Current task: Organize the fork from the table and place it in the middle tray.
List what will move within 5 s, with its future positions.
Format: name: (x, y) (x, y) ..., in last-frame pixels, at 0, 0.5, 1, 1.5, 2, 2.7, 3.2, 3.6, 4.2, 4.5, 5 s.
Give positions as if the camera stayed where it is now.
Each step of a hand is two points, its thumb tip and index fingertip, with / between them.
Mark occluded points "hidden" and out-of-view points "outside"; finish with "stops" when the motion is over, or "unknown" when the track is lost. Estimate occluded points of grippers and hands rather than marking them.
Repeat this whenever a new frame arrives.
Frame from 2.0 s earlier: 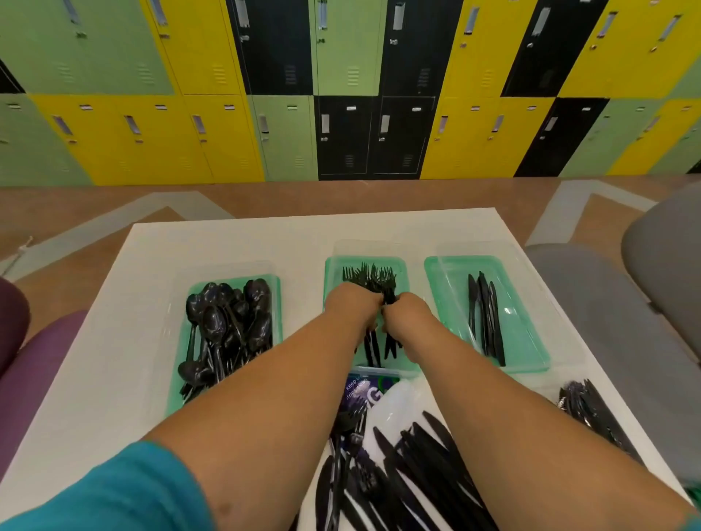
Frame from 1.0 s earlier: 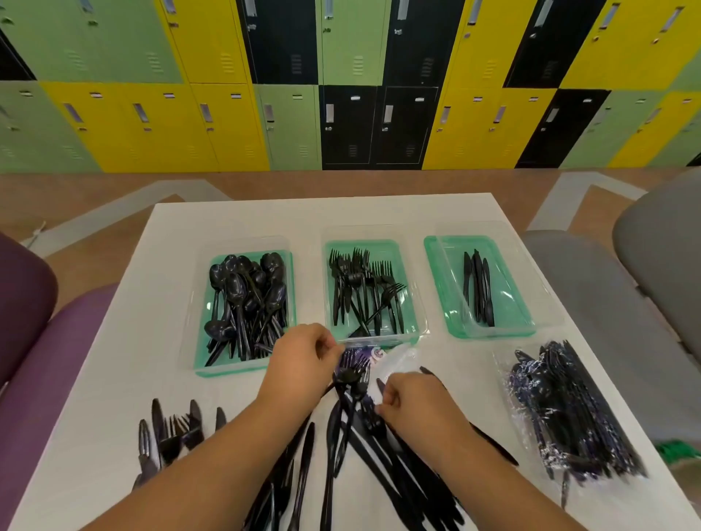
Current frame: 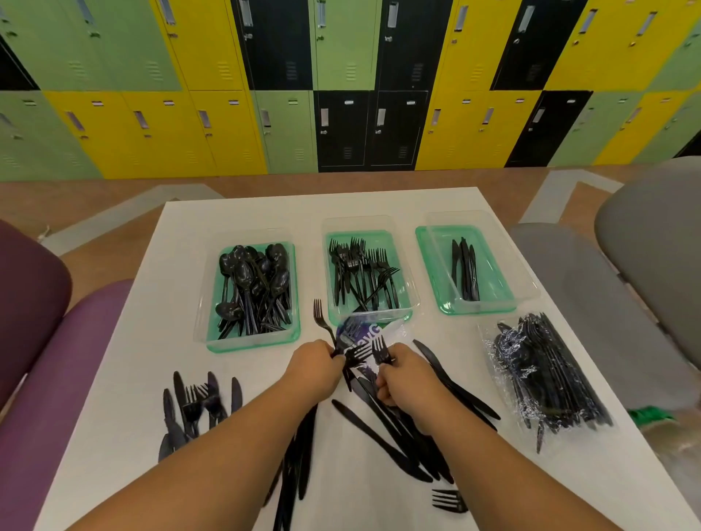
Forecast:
bunch of black plastic forks: (337, 353) (322, 372) (344, 413) (316, 450) (268, 448) (284, 430) (285, 429) (266, 424) (195, 402) (206, 396) (207, 436)
bunch of black plastic forks: (386, 367) (373, 383) (394, 404) (471, 475) outside (352, 417) (329, 390) (345, 384) (294, 424) stops
left hand: (340, 351)/(330, 361) (330, 381)/(332, 393) (351, 425)/(365, 442) (324, 454)/(338, 471) (269, 457)/(284, 475) (303, 453)/(278, 459) (285, 445)/(277, 451) (268, 421)/(265, 437) (217, 400)/(198, 420) (212, 406)/(207, 418) (211, 442)/(208, 437)
right hand: (385, 368)/(375, 366) (357, 385)/(351, 388) (377, 405)/(367, 403) (482, 490)/(469, 462) outside/(402, 520) (344, 428)/(349, 416) (326, 395)/(339, 397) (339, 385)/(334, 384) (293, 432)/(305, 441) (293, 437)/(302, 439) (286, 441)/(286, 439)

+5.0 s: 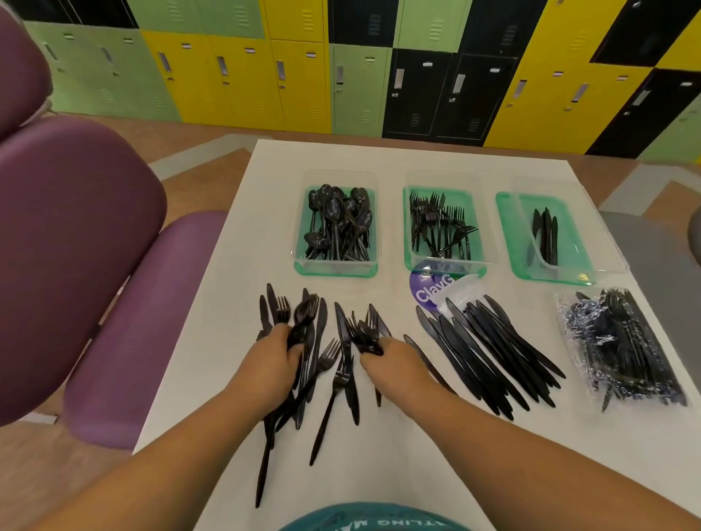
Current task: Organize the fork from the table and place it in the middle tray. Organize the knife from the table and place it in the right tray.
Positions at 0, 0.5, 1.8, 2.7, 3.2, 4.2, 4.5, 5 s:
bunch of black plastic forks: (296, 337) (315, 355) (279, 321) (189, 362) (321, 285) (438, 213) (445, 212) hidden
bunch of black plastic forks: (370, 345) (341, 365) (349, 354) (256, 421) (392, 299) (455, 218) (451, 216) hidden
left hand: (302, 340)/(298, 337) (321, 368)/(308, 377) (287, 324)/(274, 337) (199, 368)/(195, 390) (329, 294)/(333, 294) (440, 221)/(436, 212) (424, 220)/(434, 213) (283, 332)/(285, 323)
right hand: (365, 353)/(362, 353) (325, 387)/(348, 392) (340, 366)/(343, 379) (260, 442)/(275, 442) (376, 307)/(376, 316) (462, 213)/(461, 202) (462, 219)/(459, 210) (432, 372)/(434, 363)

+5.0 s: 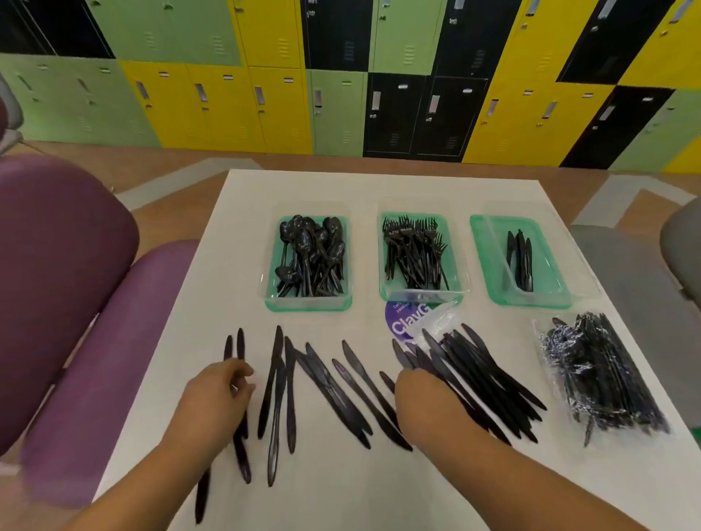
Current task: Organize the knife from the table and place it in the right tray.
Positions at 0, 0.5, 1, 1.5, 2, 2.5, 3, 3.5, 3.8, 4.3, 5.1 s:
bunch of black plastic knives: (250, 405) (227, 416) (234, 403) (275, 400) (291, 382) (304, 386) (344, 376) (384, 339) (426, 328) (480, 301) (504, 300)
bunch of black plastic knives: (353, 394) (353, 394) (356, 394) (366, 373) (374, 373) (380, 373) (355, 371) hidden hidden hidden hidden
left hand: (249, 380)/(253, 370) (206, 450)/(188, 451) (256, 384)/(211, 400) (291, 399)/(259, 380) (285, 391)/(283, 384) (322, 369)/(316, 377) (359, 334)/(374, 351) (387, 299)/(404, 328) (469, 320)/(460, 311) (520, 318)/(506, 294) (496, 229)/(510, 232)
right hand: (411, 412)/(413, 400) (403, 403)/(411, 400) (333, 385)/(375, 360) (375, 388)/(374, 376) (386, 383)/(387, 372) (393, 390)/(397, 359) (351, 363)/(346, 343) (412, 376)/(378, 395) (446, 353)/(419, 352) (476, 334)/(466, 325) (496, 306)/(493, 317)

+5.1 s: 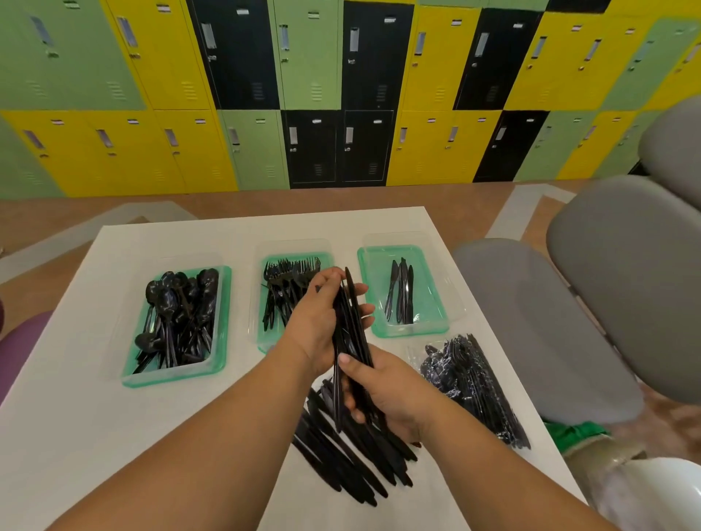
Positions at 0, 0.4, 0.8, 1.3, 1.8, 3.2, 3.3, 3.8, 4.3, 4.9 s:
bunch of black plastic knives: (353, 345) (375, 318) (405, 275) (405, 283) (400, 287) stops
bunch of black plastic knives: (350, 443) (350, 443) (350, 443) (350, 443) (350, 443) (318, 436) (316, 438) (284, 431) (288, 436) (292, 438)
left hand: (337, 273)/(348, 276) (337, 276)/(336, 270) (308, 314)/(320, 311) (306, 328)/(319, 324) (292, 376)/(297, 376) (319, 389)/(337, 384) (308, 387)/(330, 388) (250, 393)/(266, 402) (265, 404)/(277, 415) (286, 406)/(283, 421)
right hand: (336, 355)/(336, 367) (358, 321)/(355, 323) (395, 265)/(398, 272) (408, 293)/(417, 278) (364, 335)/(366, 332) (305, 416)/(300, 396) (297, 424)/(292, 418) (327, 443)/(337, 417) (347, 492)/(346, 450) (347, 443)/(348, 422)

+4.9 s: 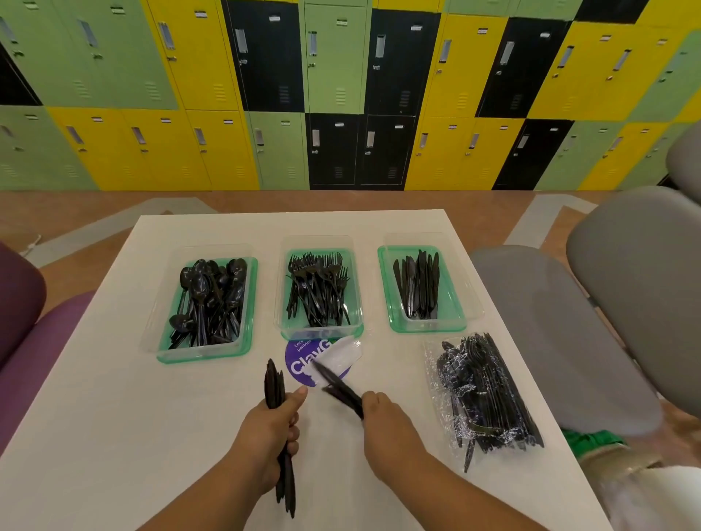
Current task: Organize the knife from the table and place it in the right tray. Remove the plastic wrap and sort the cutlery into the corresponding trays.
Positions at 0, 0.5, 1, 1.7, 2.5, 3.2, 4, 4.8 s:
bunch of black plastic knives: (312, 418) (317, 386) (290, 350) (330, 333) (427, 275) (426, 281) stops
clear plastic bag of black cutlery: (485, 394) (485, 394) (485, 394) (485, 394) (485, 394) (485, 394) (480, 386) (405, 407)
left hand: (308, 388)/(305, 401) (329, 343)/(343, 351) (292, 326)/(299, 328) (367, 311)/(344, 283) (352, 309)/(356, 305) (347, 335)/(354, 332) (379, 366)/(385, 366) (372, 407)/(375, 410)
right hand: (363, 428)/(365, 408) (315, 373)/(307, 358) (321, 362)/(315, 340) (343, 358)/(325, 355) (413, 277)/(411, 280) (428, 294)/(440, 267) (465, 329)/(473, 314) (392, 393)/(409, 346)

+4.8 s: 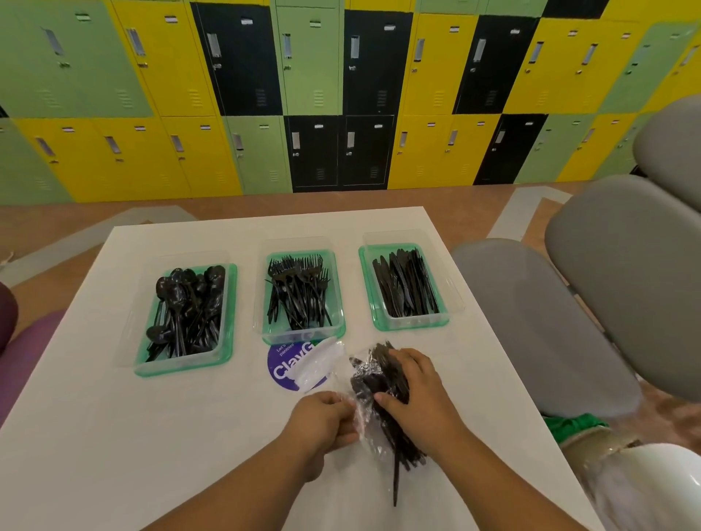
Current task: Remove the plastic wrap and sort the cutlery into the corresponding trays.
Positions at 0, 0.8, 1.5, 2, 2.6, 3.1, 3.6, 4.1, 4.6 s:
clear plastic bag of black cutlery: (386, 405) (324, 421) (309, 428) (290, 440) (288, 441) (294, 440) (310, 427) (327, 424) (312, 398)
left hand: (354, 407)/(358, 410) (294, 420)/(285, 358) (294, 425)/(281, 350) (266, 334)/(272, 355) (268, 341)/(272, 366) (273, 352)/(278, 368) (300, 359)/(302, 370) (278, 430)/(278, 445) (273, 377)/(251, 422)
right hand: (373, 392)/(389, 344) (364, 391)/(356, 392) (365, 363)/(358, 363) (329, 369)/(337, 360) (327, 395)/(328, 403) (356, 413)/(353, 399) (330, 445)/(327, 398) (311, 423)/(313, 421) (328, 370)/(301, 373)

